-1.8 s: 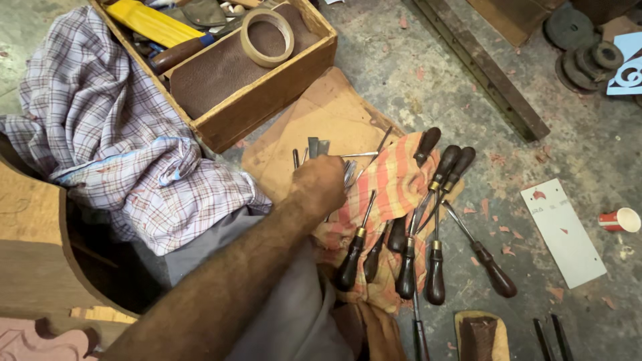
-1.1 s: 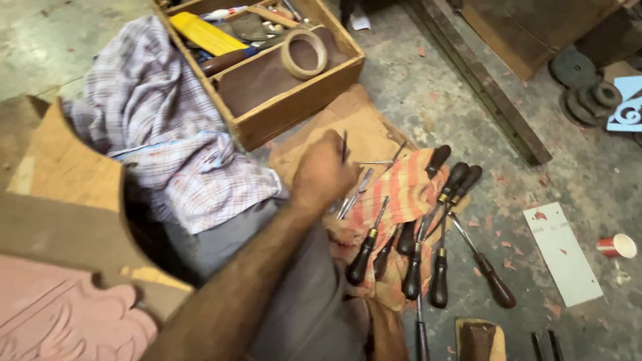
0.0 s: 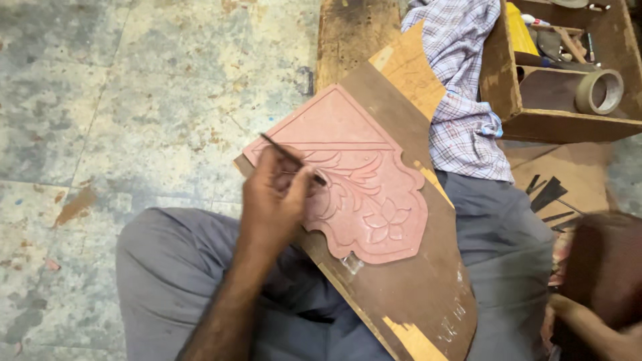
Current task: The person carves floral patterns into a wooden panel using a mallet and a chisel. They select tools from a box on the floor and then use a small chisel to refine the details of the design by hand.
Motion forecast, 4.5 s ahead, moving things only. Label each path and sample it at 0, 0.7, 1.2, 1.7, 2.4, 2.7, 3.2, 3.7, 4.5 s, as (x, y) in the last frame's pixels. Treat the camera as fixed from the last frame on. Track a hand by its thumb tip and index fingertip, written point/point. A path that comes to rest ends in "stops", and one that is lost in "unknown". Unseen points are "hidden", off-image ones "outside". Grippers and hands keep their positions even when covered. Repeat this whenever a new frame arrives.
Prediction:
thin all-metal chisel: (293, 159) (311, 164) (325, 167) (332, 177) (343, 190) (436, 182) (507, 176) (525, 194) (522, 179)
dark wooden mallet: (602, 273) (426, 143) (445, 139) (449, 150) (516, 318) (499, 327) (512, 338) (529, 352) (529, 352)
left hand: (309, 168)/(301, 161) (338, 178)/(332, 163) (331, 176)/(326, 165) (336, 178)/(328, 176) (344, 198)/(339, 187) (491, 239)/(491, 240) (492, 188)/(488, 181) (513, 206)/(507, 184) (505, 188)/(508, 177)
right hand: (529, 281)/(575, 209) (401, 174)/(402, 97) (412, 168)/(405, 95) (400, 171)/(390, 100) (489, 334)/(521, 323) (491, 348)/(508, 334) (534, 328)/(537, 330) (536, 279)/(549, 277) (533, 282)/(549, 278)

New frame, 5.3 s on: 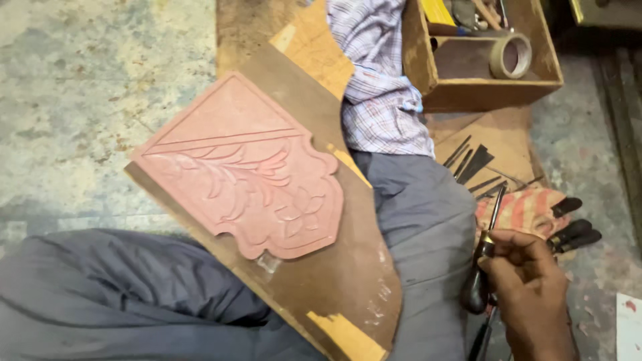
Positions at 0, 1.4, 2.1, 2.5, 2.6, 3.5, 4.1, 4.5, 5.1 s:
small gouge with black handle and brass ferrule: (485, 249) (431, 227) (427, 225) (427, 231) (428, 231) (350, 250) (302, 208) (293, 202) (295, 198)
left hand: (378, 237)/(388, 218) (280, 149)/(287, 121) (297, 156)/(300, 124) (294, 153)/(300, 139) (294, 153)/(298, 142) (259, 187)/(265, 197) (211, 131)/(198, 112) (287, 184)/(211, 96) (287, 186)/(206, 92)
right hand: (487, 258)/(494, 239) (436, 243)/(442, 216) (431, 241)/(435, 217) (430, 249)/(434, 223) (431, 250)/(434, 223) (359, 277)/(354, 237) (321, 244)/(323, 203) (318, 231)/(316, 202) (322, 228)/(316, 201)

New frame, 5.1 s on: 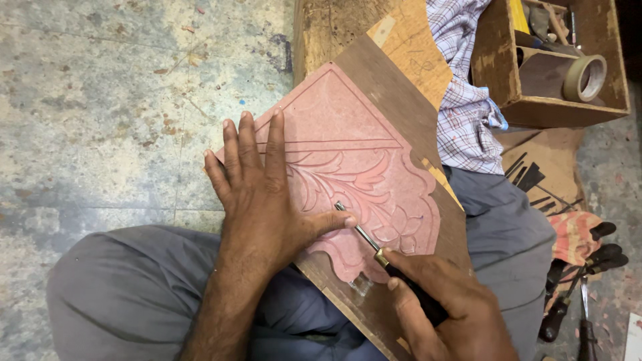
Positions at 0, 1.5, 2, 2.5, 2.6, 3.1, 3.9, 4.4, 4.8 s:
small gouge with black handle and brass ferrule: (386, 262) (413, 246) (400, 250) (400, 247) (399, 246) (401, 239) (439, 228) (420, 268) (459, 259)
left hand: (352, 229)/(275, 110) (318, 178)/(260, 111) (360, 229)/(271, 116) (360, 226)/(270, 113) (358, 225)/(268, 114) (355, 222)/(269, 116) (332, 188)/(262, 112) (350, 225)/(271, 107) (370, 226)/(375, 180)
right hand: (397, 287)/(391, 255) (428, 277)/(422, 244) (417, 280)/(405, 245) (420, 277)/(403, 245) (419, 278)/(402, 244) (419, 265)/(400, 237) (452, 254)/(442, 221) (425, 297)/(422, 265) (462, 285)/(467, 251)

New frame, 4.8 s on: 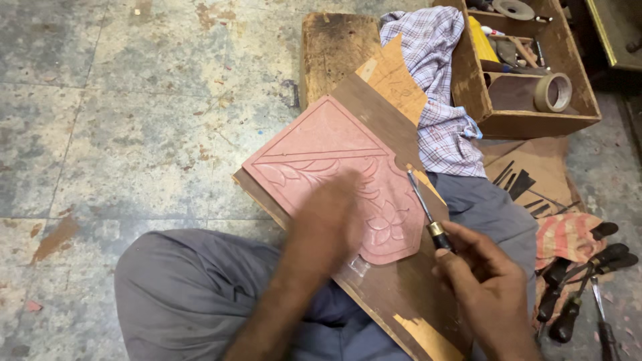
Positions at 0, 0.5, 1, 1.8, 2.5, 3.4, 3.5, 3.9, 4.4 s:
small gouge with black handle and brass ferrule: (438, 235) (440, 245) (442, 249) (401, 256) (370, 271) (372, 258) (373, 265) (375, 267) (370, 264)
left hand: (357, 210)/(357, 174) (388, 220)/(358, 187) (371, 204)/(364, 191) (294, 186)/(290, 140) (353, 236)/(291, 139) (355, 226)/(291, 141) (355, 229)/(293, 139) (356, 234)/(294, 140) (354, 227)/(291, 140)
right hand: (443, 256)/(445, 228) (444, 268)/(444, 240) (448, 269)/(446, 243) (409, 284)/(407, 252) (375, 296)/(373, 258) (377, 280)/(373, 247) (379, 291)/(375, 257) stops

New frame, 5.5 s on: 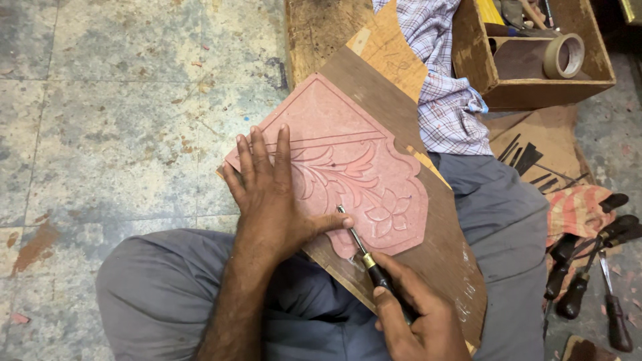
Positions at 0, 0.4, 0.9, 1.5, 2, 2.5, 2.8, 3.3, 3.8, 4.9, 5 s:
small gouge with black handle and brass ferrule: (371, 265) (373, 262) (365, 251) (374, 262) (370, 258) (363, 257) (358, 248) (365, 261) (362, 273) (364, 267) (363, 267)
left hand: (349, 227)/(278, 127) (351, 226)/(279, 127) (347, 215)/(277, 128) (348, 227)/(273, 122) (348, 226)/(273, 119) (344, 220)/(273, 118) (341, 209)/(272, 122) (334, 195)/(267, 117) (343, 221)/(272, 117) stops
right hand: (376, 289)/(372, 250) (379, 289)/(373, 255) (371, 275)/(366, 240) (384, 291)/(375, 255) (382, 287)/(373, 249) (368, 281)/(362, 249) (364, 271)/(360, 240) (369, 287)/(363, 246) (363, 275)/(352, 241) (366, 267)/(350, 245) (363, 267)/(350, 237)

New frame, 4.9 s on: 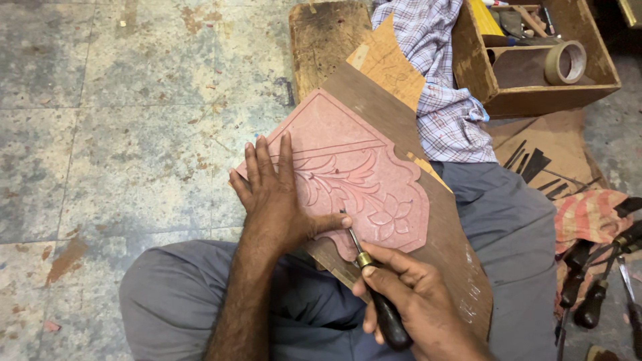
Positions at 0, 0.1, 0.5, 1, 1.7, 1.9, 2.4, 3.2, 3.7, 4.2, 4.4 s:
small gouge with black handle and brass ferrule: (371, 275) (370, 275) (371, 271) (366, 257) (378, 276) (376, 275) (377, 272) (379, 263) (395, 255) (372, 279) (372, 277)
left hand: (348, 229)/(280, 136) (348, 228)/(280, 136) (347, 225)/(281, 136) (342, 213)/(278, 135) (338, 200)/(276, 130) (351, 229)/(278, 133) (351, 227)/(279, 136) (348, 221)/(281, 138) (335, 208)/(275, 137) (352, 232)/(280, 135) (353, 230)/(280, 135)
right hand: (372, 274)/(358, 254) (370, 274)/(357, 246) (374, 271)/(358, 246) (367, 257)/(353, 233) (379, 275)/(364, 246) (378, 272)/(362, 245) (380, 268)/(363, 247) (379, 257)/(360, 239) (401, 255)/(383, 230) (375, 277)/(360, 247) (374, 271)/(360, 245)

